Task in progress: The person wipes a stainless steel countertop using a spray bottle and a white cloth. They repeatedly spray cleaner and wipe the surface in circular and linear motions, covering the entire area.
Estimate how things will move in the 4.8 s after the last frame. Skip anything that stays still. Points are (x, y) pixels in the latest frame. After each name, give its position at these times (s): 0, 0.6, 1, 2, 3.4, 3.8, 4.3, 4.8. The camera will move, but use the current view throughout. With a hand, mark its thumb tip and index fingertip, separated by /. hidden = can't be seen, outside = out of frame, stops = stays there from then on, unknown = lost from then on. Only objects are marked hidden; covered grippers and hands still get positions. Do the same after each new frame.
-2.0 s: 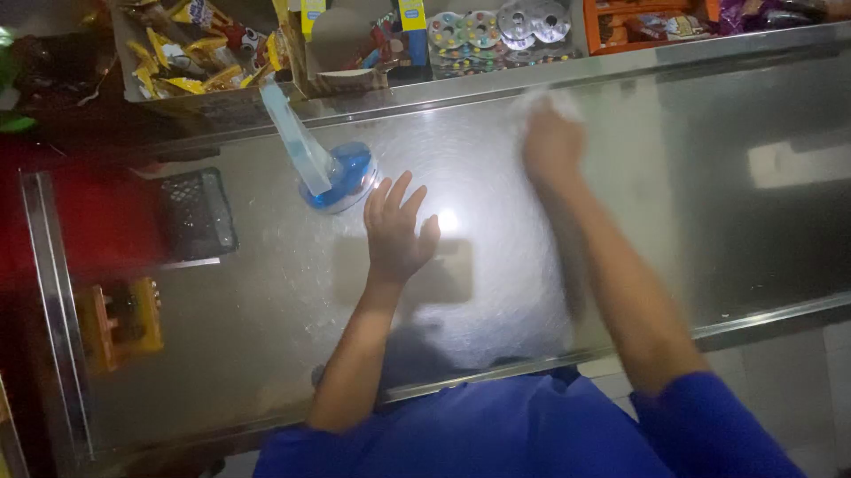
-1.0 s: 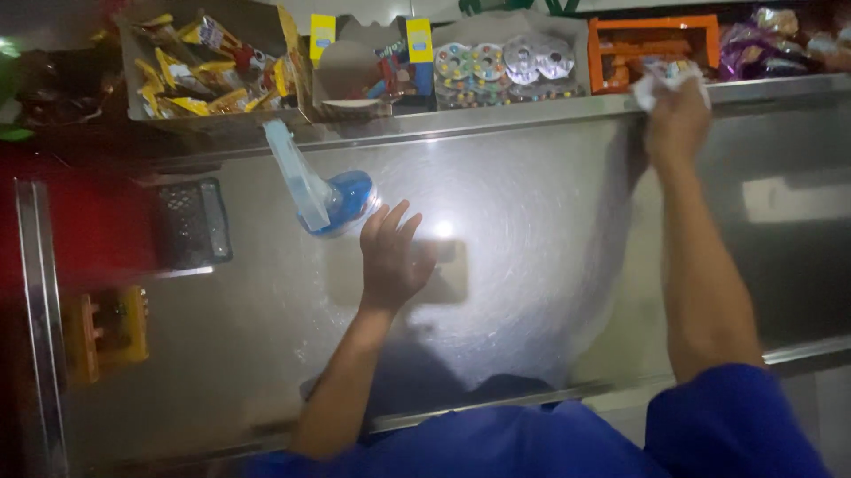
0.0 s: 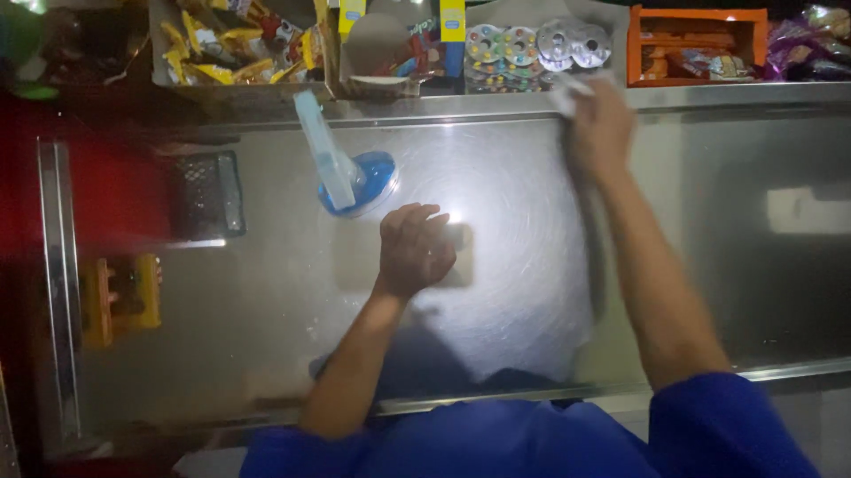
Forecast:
spray bottle with blue liquid: (351, 177) (351, 177) (342, 163) (279, 314) (290, 338) (257, 362) (306, 334) (270, 339)
white cloth: (580, 90) (617, 130) (635, 126) (536, 161) (567, 185) (310, 235) (682, 234) (348, 295)
left hand: (452, 238)/(445, 215) (413, 242)/(410, 241) (371, 167)/(303, 144) (257, 319)/(240, 324) (285, 347)/(268, 352) (259, 366)/(237, 371) (307, 349)/(295, 353) (280, 345)/(259, 351)
right hand: (582, 98)/(581, 86) (606, 145)/(606, 134) (630, 135)/(637, 126) (544, 186)/(542, 173) (562, 207)/(562, 199) (310, 246)/(310, 242) (674, 243)/(676, 240) (353, 303)/(353, 304)

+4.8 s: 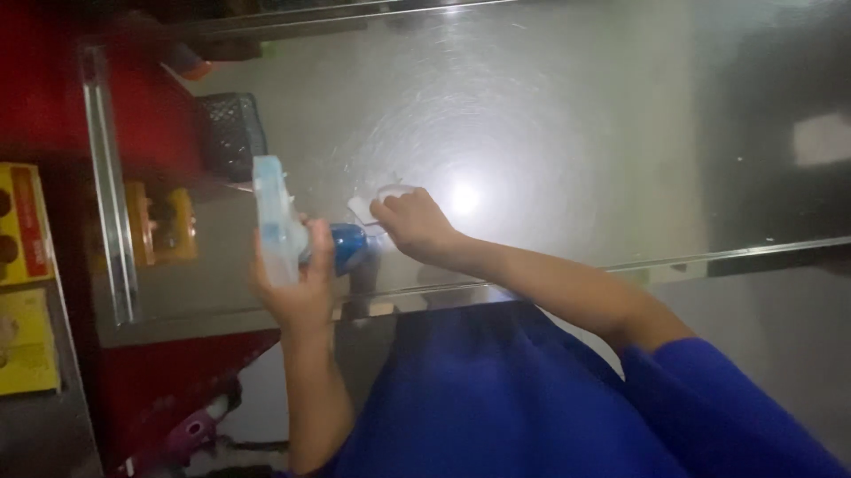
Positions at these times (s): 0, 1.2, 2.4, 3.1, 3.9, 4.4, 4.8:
spray bottle with blue liquid: (306, 242) (260, 260) (750, 204) (767, 214) (787, 199) (793, 133) (770, 87)
white cloth: (378, 206) (446, 232) (774, 224) outside outside (831, 142) (824, 137)
left hand: (323, 220)/(303, 225) (279, 235)/(262, 236) (774, 186)/(791, 166) (816, 201)/(805, 185) outside/(824, 163) (833, 93)/(823, 84) (808, 51)/(800, 40)
right hand: (383, 212)/(383, 215) (443, 257)/(431, 253) (775, 243)/(772, 238) outside outside (833, 158)/(831, 144) (819, 161)/(823, 137)

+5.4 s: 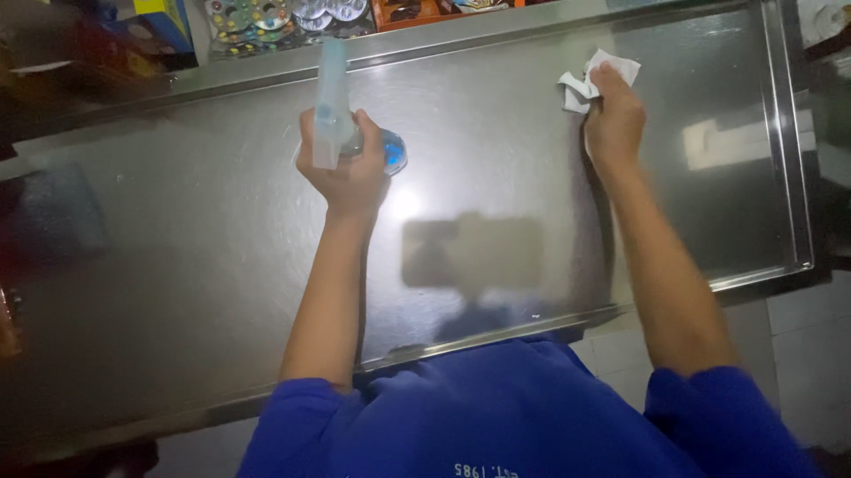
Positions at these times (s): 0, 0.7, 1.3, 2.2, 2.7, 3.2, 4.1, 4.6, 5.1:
spray bottle with blue liquid: (351, 137) (358, 140) (359, 139) (351, 135) (358, 139) (343, 135) (260, 181) (270, 177) (264, 167)
white cloth: (596, 80) (584, 59) (522, 84) (587, 48) (724, 45) (518, 170) (520, 106) (343, 128) (631, 41)
left hand: (362, 113)/(344, 112) (354, 118)/(347, 118) (357, 118)/(348, 116) (352, 106)/(341, 111) (359, 108)/(351, 113) (354, 115)/(348, 125) (278, 149)/(268, 164) (286, 148)/(274, 167) (288, 135)/(276, 146)
right hand: (597, 97)/(595, 71) (582, 66)/(574, 60) (524, 97)/(516, 82) (602, 50)/(585, 41) (729, 55)/(718, 44) (527, 197)/(513, 167) (527, 116)/(524, 102) (359, 135)/(338, 118) (635, 49)/(634, 37)

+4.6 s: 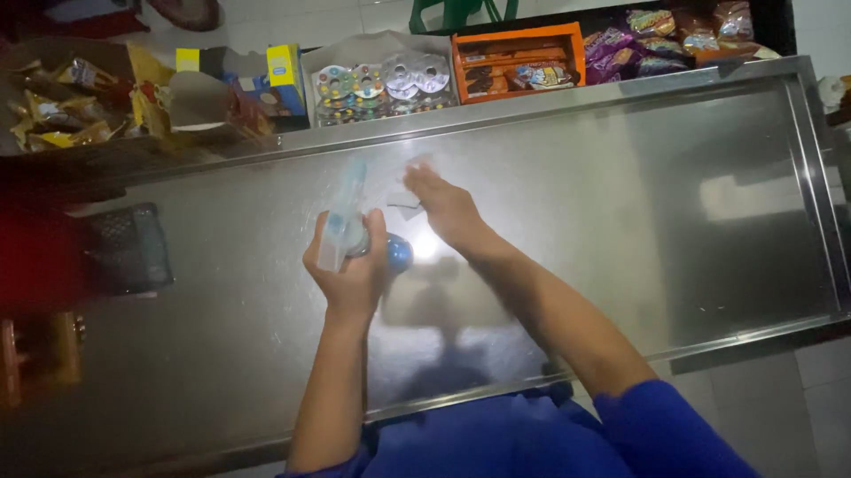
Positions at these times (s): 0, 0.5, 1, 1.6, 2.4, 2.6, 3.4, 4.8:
spray bottle with blue liquid: (362, 239) (359, 231) (377, 226) (430, 198) (494, 200) (534, 220) (645, 259) (577, 191)
white cloth: (407, 186) (673, 104) (511, 112) (734, 77) (750, 177) (779, 268) (787, 263) (693, 234)
left hand: (376, 214)/(366, 230) (379, 202)/(369, 212) (393, 200)/(382, 205) (448, 178)/(435, 169) (530, 192)/(495, 167) (551, 210)/(546, 168) (682, 262)/(669, 246) (599, 175)/(601, 162)
right hand: (421, 192)/(403, 177) (678, 112)/(676, 100) (517, 127)/(514, 107) (740, 94)/(736, 71) (761, 194)/(757, 180) (786, 276)/(783, 261) (783, 278)/(789, 258) (694, 247)/(698, 224)

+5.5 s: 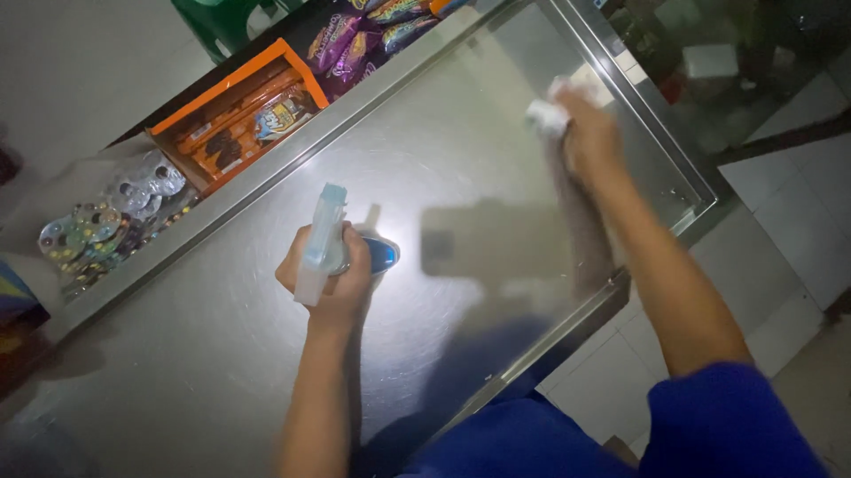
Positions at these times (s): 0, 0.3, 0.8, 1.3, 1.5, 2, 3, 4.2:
spray bottle with blue liquid: (344, 252) (340, 257) (351, 262) (357, 263) (351, 262) (328, 261) (264, 405) (265, 420)
white cloth: (560, 106) (488, 142) (540, 60) (532, 52) (538, 20) (640, 182) (614, 210) (636, 186)
left hand: (353, 226)/(348, 229) (346, 224)/(341, 240) (355, 237)/(345, 243) (365, 243)/(352, 238) (358, 243)/(349, 238) (342, 243)/(335, 237) (275, 373)/(272, 376) (272, 387)/(272, 392)
right hand: (564, 103)/(569, 97) (484, 144)/(481, 135) (545, 57)/(536, 60) (534, 58)/(531, 41) (552, 32)/(533, 9) (653, 197)/(640, 175) (616, 218)/(611, 199) (625, 189)/(644, 185)

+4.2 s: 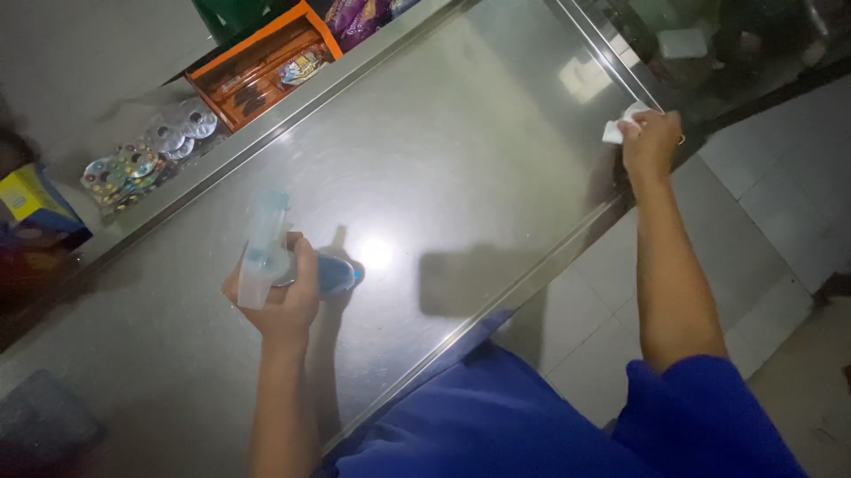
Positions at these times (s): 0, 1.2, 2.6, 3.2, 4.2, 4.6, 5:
spray bottle with blue liquid: (293, 266) (264, 264) (256, 247) (261, 243) (269, 243) (268, 242) (254, 268)
white cloth: (626, 123) (451, 178) (542, 41) (453, 85) (502, 4) (557, 13) (642, 151)
left hand: (300, 238)/(300, 242) (269, 236)/(268, 244) (266, 221)/(259, 220) (271, 219)/(266, 220) (276, 219)/(263, 217) (272, 220)/(263, 217) (257, 244)/(255, 242)
right hand: (617, 127)/(634, 122) (445, 187)/(448, 186) (547, 41)/(553, 31) (456, 83)/(457, 86) outside (561, 12)/(569, 12) (645, 155)/(654, 146)

